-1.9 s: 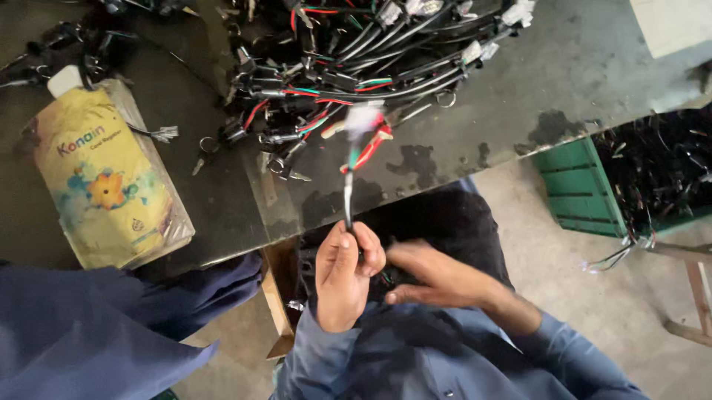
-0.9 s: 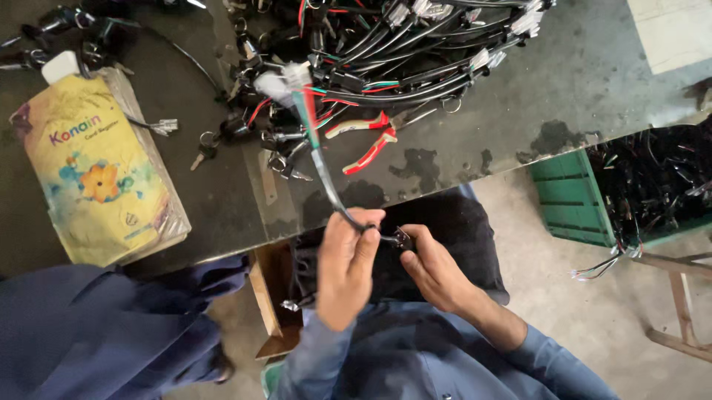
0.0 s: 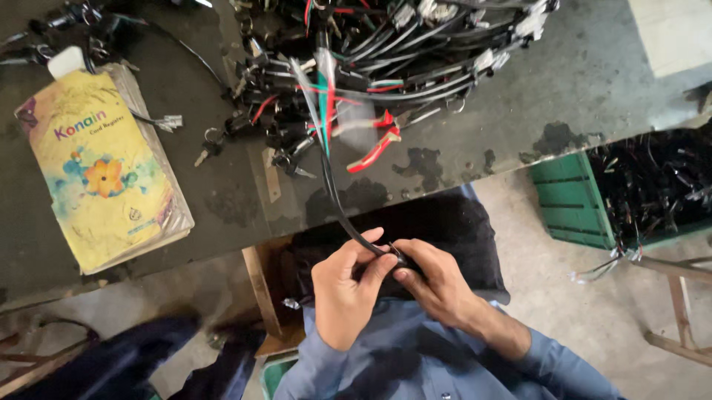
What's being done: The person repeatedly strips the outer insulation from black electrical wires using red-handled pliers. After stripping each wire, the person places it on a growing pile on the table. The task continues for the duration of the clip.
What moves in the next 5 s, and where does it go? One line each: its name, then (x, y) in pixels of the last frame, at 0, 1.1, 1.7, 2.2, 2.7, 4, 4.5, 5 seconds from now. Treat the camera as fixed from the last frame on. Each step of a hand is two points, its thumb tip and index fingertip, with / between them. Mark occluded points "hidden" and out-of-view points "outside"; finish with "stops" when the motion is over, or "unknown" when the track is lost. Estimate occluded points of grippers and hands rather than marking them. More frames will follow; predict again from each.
red-handled pliers: (384, 130) (394, 132) (405, 251) (393, 249) (396, 252) (398, 259) (385, 127) (385, 127)
black ignition switch cable: (336, 206) (407, 168) (361, 193) (355, 183) (354, 183) (366, 210) hidden hidden
left hand: (389, 258)/(378, 236) (398, 177)/(380, 139) (415, 260)/(408, 245) (394, 260)/(384, 250) (403, 264)/(390, 256) (399, 264)/(387, 252) (361, 45)/(364, 33) (346, 117)/(356, 108)
right hand: (396, 273)/(393, 246) (436, 237)/(435, 206) (428, 267)/(415, 230) (414, 242)/(411, 218) (419, 239)/(416, 215) (431, 241)/(437, 223) (450, 226)/(471, 199) (426, 235)/(428, 213)

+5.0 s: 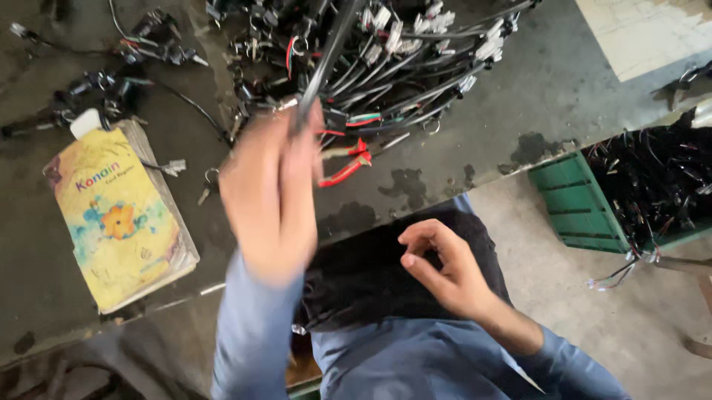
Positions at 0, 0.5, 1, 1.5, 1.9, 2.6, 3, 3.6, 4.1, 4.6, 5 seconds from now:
red-handled pliers: (356, 156) (356, 156) (356, 156) (356, 156) (356, 156) (356, 156) (356, 156) (356, 185) (388, 301) (386, 281) (386, 278)
black ignition switch cable: (320, 72) (437, 275) (297, 270) (334, 234) (330, 239) (325, 268) (328, 267) (383, 187) (371, 191) (361, 210) (349, 217)
left hand: (304, 164)/(314, 155) (414, 304)/(407, 285) (316, 284)/(341, 292) (376, 283)/(367, 262) (375, 290)/(363, 267) (389, 297)/(391, 288) (391, 309)/(394, 298) (371, 210)/(345, 176) (399, 305)/(390, 298) (397, 292)/(386, 278) (395, 291)/(382, 283)
right hand: (406, 257)/(405, 236) (465, 225)/(441, 246) (381, 315)/(386, 306) (386, 298)/(386, 278) (385, 303)/(383, 285) (393, 305)/(400, 292) (398, 306)/(398, 312) (405, 266)/(405, 247) (412, 265)/(407, 245) (407, 272)/(398, 245) (407, 264)/(403, 239)

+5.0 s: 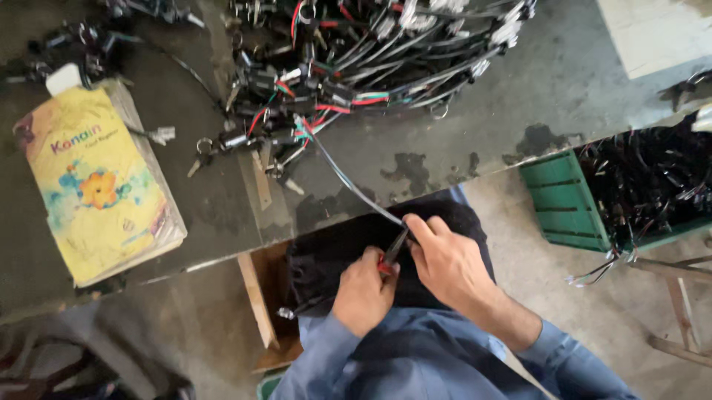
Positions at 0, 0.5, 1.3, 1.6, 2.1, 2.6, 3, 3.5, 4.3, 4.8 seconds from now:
red-handled pliers: (388, 258) (393, 262) (368, 135) stops
black ignition switch cable: (356, 191) (351, 228) hidden hidden hidden hidden hidden hidden hidden hidden
black ignition switch cable: hidden hidden hidden (393, 98) (429, 237) (372, 222) (309, 217) (320, 227) (320, 225) (483, 142)
left hand: (394, 271)/(382, 263) (405, 258)/(395, 243) (367, 159)/(361, 105) (387, 125)/(382, 61) (393, 265)/(400, 261) (375, 256)/(387, 268) (322, 243)/(347, 244) (373, 258)/(363, 240) (380, 283)/(385, 262) (388, 167)/(360, 120)
right hand: (412, 246)/(410, 220) (424, 287)/(418, 263) (509, 201)/(546, 175) (400, 238)/(401, 201) (437, 246)/(413, 223) (429, 248)/(413, 225) (381, 271)/(381, 251) (386, 275)/(384, 245) (395, 276)/(397, 267) (493, 200)/(469, 189)

